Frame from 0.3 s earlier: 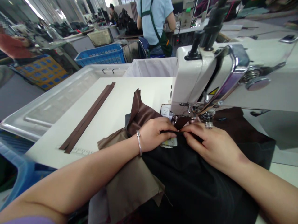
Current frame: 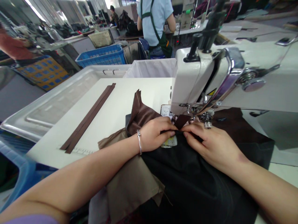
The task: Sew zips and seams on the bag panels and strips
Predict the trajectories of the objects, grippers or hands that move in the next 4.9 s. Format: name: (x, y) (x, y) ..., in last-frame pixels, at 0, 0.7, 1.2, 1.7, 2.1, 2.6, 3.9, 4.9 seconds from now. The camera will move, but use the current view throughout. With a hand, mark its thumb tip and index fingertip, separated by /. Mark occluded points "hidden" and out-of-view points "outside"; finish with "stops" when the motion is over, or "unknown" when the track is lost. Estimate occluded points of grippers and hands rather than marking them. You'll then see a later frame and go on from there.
black, brown and tan bag panel: (179, 165) (180, 166) (180, 168) (181, 169) (179, 172) (173, 165) (171, 164) (173, 167)
left hand: (175, 133)/(181, 133) (178, 137)/(179, 134) (176, 134)/(177, 132) (174, 135)/(175, 133) (164, 146)/(168, 129) (161, 129)/(172, 127) (178, 133)/(167, 138) (178, 132)/(168, 138)
right hand: (188, 134)/(182, 131) (188, 134)/(182, 132) (184, 134)/(181, 132) (181, 139)/(180, 137) (178, 149)/(181, 152) (180, 157)/(176, 148) (183, 162)/(174, 150) (187, 163)/(175, 151)

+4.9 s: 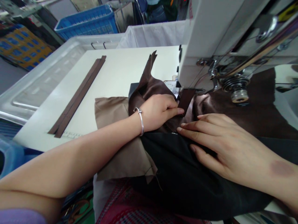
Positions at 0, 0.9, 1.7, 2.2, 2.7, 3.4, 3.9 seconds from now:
black, brown and tan bag panel: (177, 151) (177, 148) (179, 138) (181, 137) (180, 138) (179, 138) (177, 141)
left hand: (185, 111)/(172, 119) (179, 125)/(180, 124) (178, 112)/(179, 113) (178, 111)/(179, 112) (178, 109)/(179, 111) (179, 109)/(179, 110) (171, 115)/(178, 109)
right hand: (195, 146)/(180, 133) (193, 144)/(183, 126) (193, 128)/(183, 112) (193, 125)/(184, 110) (194, 124)/(185, 109) (194, 123)/(185, 109) (187, 125)/(183, 107)

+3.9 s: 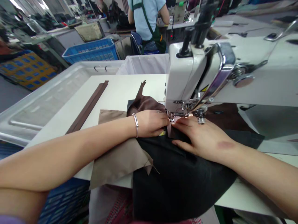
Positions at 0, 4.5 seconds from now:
black, brown and tan bag panel: (170, 154) (179, 145)
left hand: (164, 131)/(169, 126) (158, 111)/(160, 112)
right hand: (176, 140)/(172, 125) (191, 222)/(182, 184)

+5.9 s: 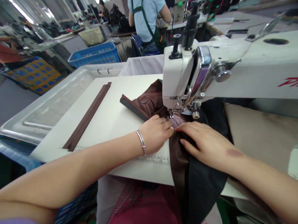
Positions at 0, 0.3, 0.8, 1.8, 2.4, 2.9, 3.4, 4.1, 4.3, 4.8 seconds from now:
black, brown and tan bag panel: (198, 123) (197, 122) (197, 120) (206, 136) (200, 142) (200, 141) (199, 133) (191, 125) (194, 123) (195, 135)
left hand: (166, 136)/(172, 131) (169, 135)/(171, 132) (137, 93)/(135, 94) (160, 176)/(172, 153) (162, 138)/(159, 143) (167, 171)/(175, 155) (170, 163)/(177, 145) (165, 142)/(174, 128) (163, 143)/(169, 125) (169, 176)/(168, 170)
right hand: (184, 142)/(176, 131) (180, 139)/(174, 127) (180, 134)/(173, 122) (182, 179)/(175, 161) (212, 210)/(179, 191) (216, 219)/(179, 194) (207, 200)/(177, 178) (200, 174)/(176, 153) (199, 172)/(191, 162) (194, 188)/(183, 175)

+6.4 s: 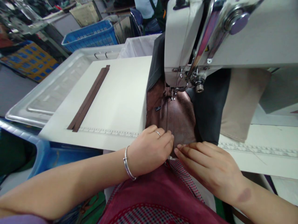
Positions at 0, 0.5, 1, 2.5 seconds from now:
black, brown and tan bag panel: (195, 111) (193, 106) (189, 102) (185, 100)
left hand: (172, 147)/(174, 140) (171, 149)/(176, 138) (171, 135)/(174, 127) (169, 131)/(173, 128)
right hand: (187, 162)/(177, 153) (184, 162)/(172, 153) (181, 148)/(172, 140) (184, 139)/(176, 130)

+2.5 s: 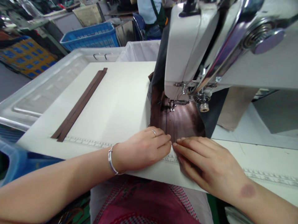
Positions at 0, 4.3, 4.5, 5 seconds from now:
black, brown and tan bag panel: (186, 115) (92, 111) (94, 125) (94, 125)
short narrow brown strip: hidden hidden outside (188, 167)
left hand: (167, 150)/(171, 145) (176, 157)/(178, 145) (235, 211)/(230, 199) (198, 152)/(203, 143)
right hand: (184, 160)/(175, 148) outside outside (200, 211)/(199, 207)

